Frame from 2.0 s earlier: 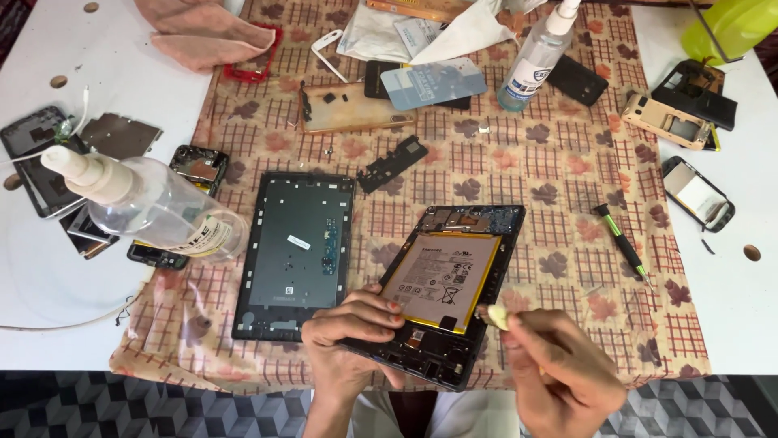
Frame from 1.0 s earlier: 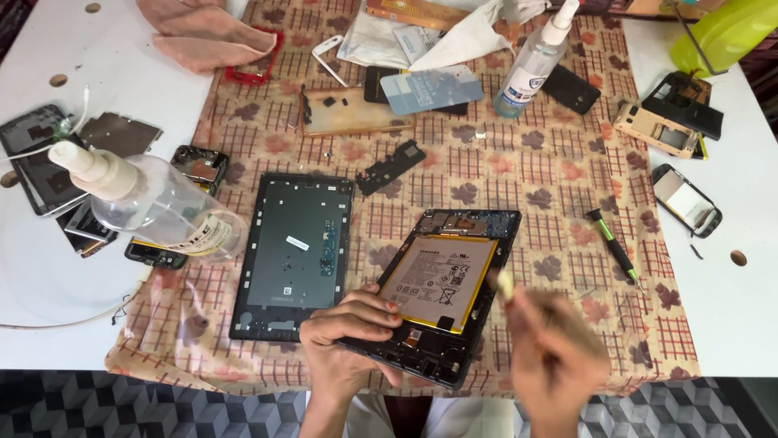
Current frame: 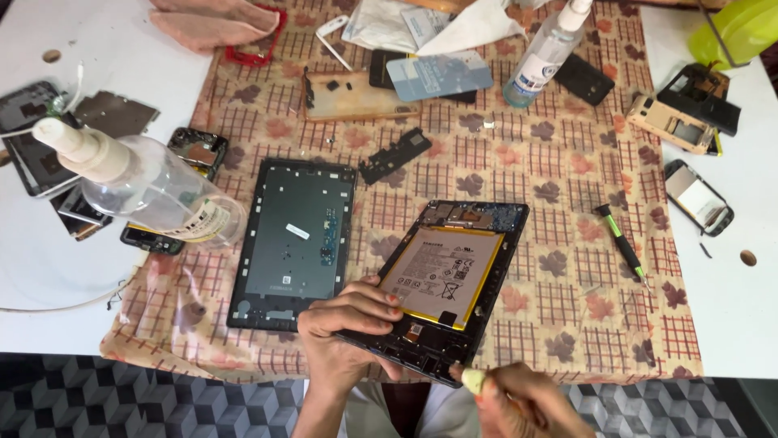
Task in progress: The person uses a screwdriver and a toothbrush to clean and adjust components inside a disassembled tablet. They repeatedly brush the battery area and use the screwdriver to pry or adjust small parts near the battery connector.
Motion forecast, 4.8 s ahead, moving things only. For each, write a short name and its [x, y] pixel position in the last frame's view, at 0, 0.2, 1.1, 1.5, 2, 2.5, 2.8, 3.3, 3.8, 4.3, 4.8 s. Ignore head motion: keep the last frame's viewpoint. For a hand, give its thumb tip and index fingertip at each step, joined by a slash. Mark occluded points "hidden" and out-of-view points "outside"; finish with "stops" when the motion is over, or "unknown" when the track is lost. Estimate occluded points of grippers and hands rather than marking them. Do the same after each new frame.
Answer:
yellow toothbrush: [518, 406] [529, 338] [537, 381] [492, 420] [532, 386] [535, 359] [535, 373] [524, 369] [521, 369] [522, 361] [561, 367]
left hand: [394, 370]/[386, 330] [397, 376]/[388, 334] [397, 375]/[388, 332] [396, 371]/[387, 329] [400, 367]/[389, 327] [403, 369]/[392, 327] [403, 368]/[392, 326] [405, 367]/[393, 329] [406, 370]/[395, 330] [408, 364]/[399, 329] [405, 329]/[399, 316]
right hand: [495, 369]/[498, 353] [518, 328]/[525, 312] [508, 385]/[525, 338] [452, 411]/[479, 362] [474, 370]/[495, 357] [476, 375]/[491, 360] [474, 380]/[489, 349] [488, 392]/[484, 365] [490, 391]/[483, 365] [494, 376]/[487, 348] [559, 369]/[556, 334]

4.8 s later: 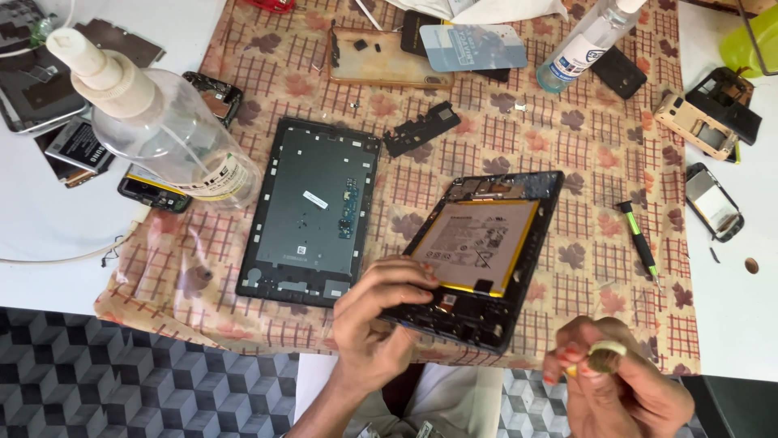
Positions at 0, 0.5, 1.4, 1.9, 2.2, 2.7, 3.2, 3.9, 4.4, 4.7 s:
opened tablet with exposed battery: [472, 258] [478, 259] [482, 267] [484, 266] [483, 269] [482, 271] [483, 266] [476, 265] stops
yellow toothbrush: [590, 363] [551, 376] [556, 403] [551, 403] [549, 405] [545, 412] [542, 421] [546, 387] [561, 336] [516, 405]
left hand: [431, 312]/[425, 298] [410, 307]/[432, 296] [429, 312]/[445, 304] [422, 314]/[444, 303] [424, 313]/[445, 305] [426, 312]/[444, 306] [424, 310]/[444, 306] [429, 307]/[434, 302] [421, 309]/[432, 307] [428, 313]/[437, 308]
right hand: [587, 364]/[589, 330] [556, 381]/[569, 339] [555, 394]/[547, 358] [542, 402]/[542, 370] [552, 403]/[557, 364] [545, 395]/[550, 360] [547, 401]/[548, 369] [550, 344]/[548, 306] [555, 336]/[550, 297] [502, 386]/[490, 362]

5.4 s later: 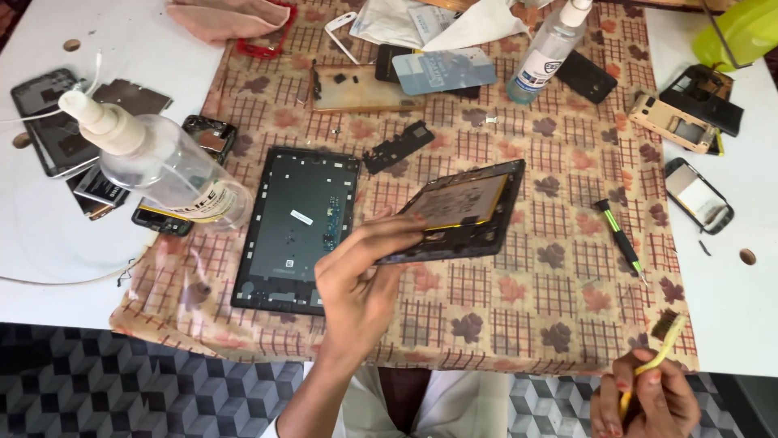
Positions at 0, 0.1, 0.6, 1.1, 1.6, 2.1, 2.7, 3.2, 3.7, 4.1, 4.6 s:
opened tablet with exposed battery: [455, 213] [458, 212] [451, 219] [442, 230] [442, 243] [446, 242] [440, 239] [444, 237] [438, 236] stops
yellow toothbrush: [643, 369] [641, 372] [650, 374] [549, 364] [497, 359] [458, 365] [504, 361] [558, 333] [541, 315] [529, 318] [546, 316]
left hand: [405, 257]/[413, 238] [414, 255]/[425, 234] [454, 278]/[464, 274] [446, 301]/[456, 279] [434, 295]/[422, 273] [408, 302]/[420, 282] [409, 294]/[419, 281] [434, 295]/[439, 279] stops
right hand: [657, 376]/[636, 355] [653, 374]/[634, 349] [656, 376]/[640, 350] [550, 347]/[547, 336] [489, 347]/[489, 333] [463, 353]/[466, 330] [502, 356]/[520, 316] [540, 330]/[546, 312] [502, 318]/[496, 305] [498, 321]/[492, 313] [518, 319]/[510, 303]

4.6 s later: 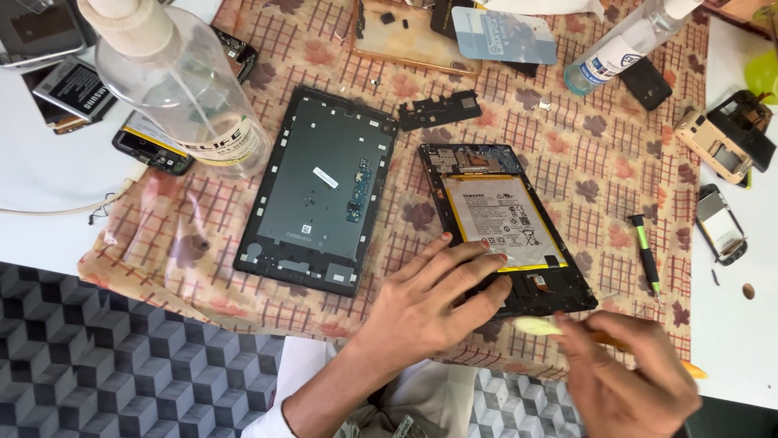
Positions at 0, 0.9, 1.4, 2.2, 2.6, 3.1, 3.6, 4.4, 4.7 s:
yellow toothbrush: [602, 339] [562, 344] [611, 340] [605, 251] stops
black and green screwdriver: [646, 253] [646, 253] [646, 253] [652, 256] [621, 379] [589, 363] [594, 360] [597, 355] [599, 353]
left hand: [487, 301]/[498, 283] [490, 299]/[499, 283] [474, 303]/[489, 291] [460, 310]/[486, 290] [466, 309]/[491, 278] [471, 300]/[489, 274] [469, 295]/[485, 270] stops
right hand: [560, 332]/[564, 317] [540, 337]/[542, 329] [612, 340]/[621, 319] [667, 276]/[674, 251] [611, 368]/[619, 358] [551, 338]/[550, 318] [561, 324]/[549, 319] [559, 311]/[549, 319] [560, 317]/[560, 317]

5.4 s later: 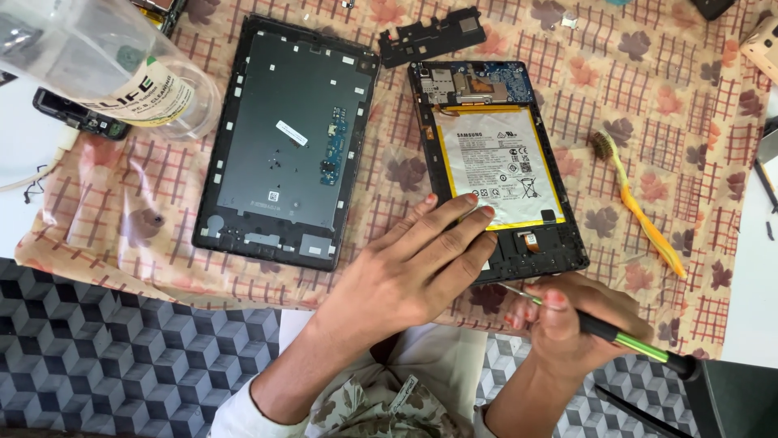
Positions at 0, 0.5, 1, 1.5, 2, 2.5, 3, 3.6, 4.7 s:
black and green screwdriver: [605, 331] [598, 327] [584, 333] [568, 371] [583, 364] [599, 353] [593, 344] [611, 334] [618, 359]
right hand: [560, 297]/[558, 292] [545, 296]/[531, 288] [534, 296]/[528, 292] [531, 316]/[521, 302] [540, 316]/[529, 304] [539, 310]/[565, 308] [530, 301]/[555, 304] [544, 306]/[563, 293] [551, 323]/[562, 309]

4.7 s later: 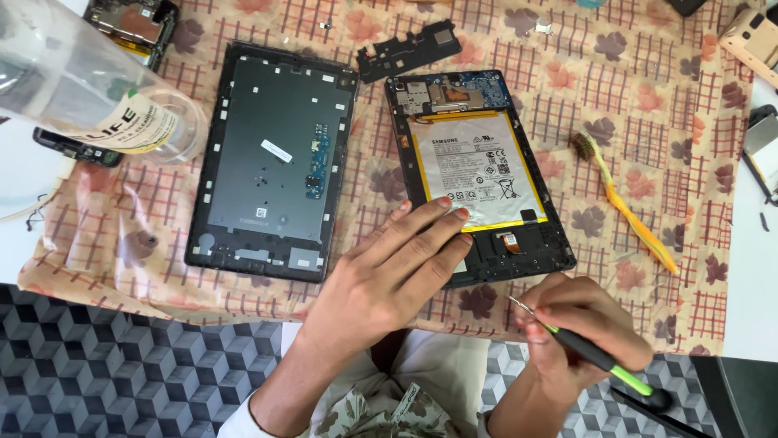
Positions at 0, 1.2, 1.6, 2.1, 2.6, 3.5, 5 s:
black and green screwdriver: [591, 353] [570, 360] [569, 357] [576, 357] [556, 370] [563, 366] [558, 357]
right hand: [528, 320]/[540, 306] [516, 302]/[515, 293] [515, 303]/[516, 294] [527, 301]/[520, 293] [517, 314]/[519, 304] [522, 305]/[520, 302] [514, 305]/[513, 298]

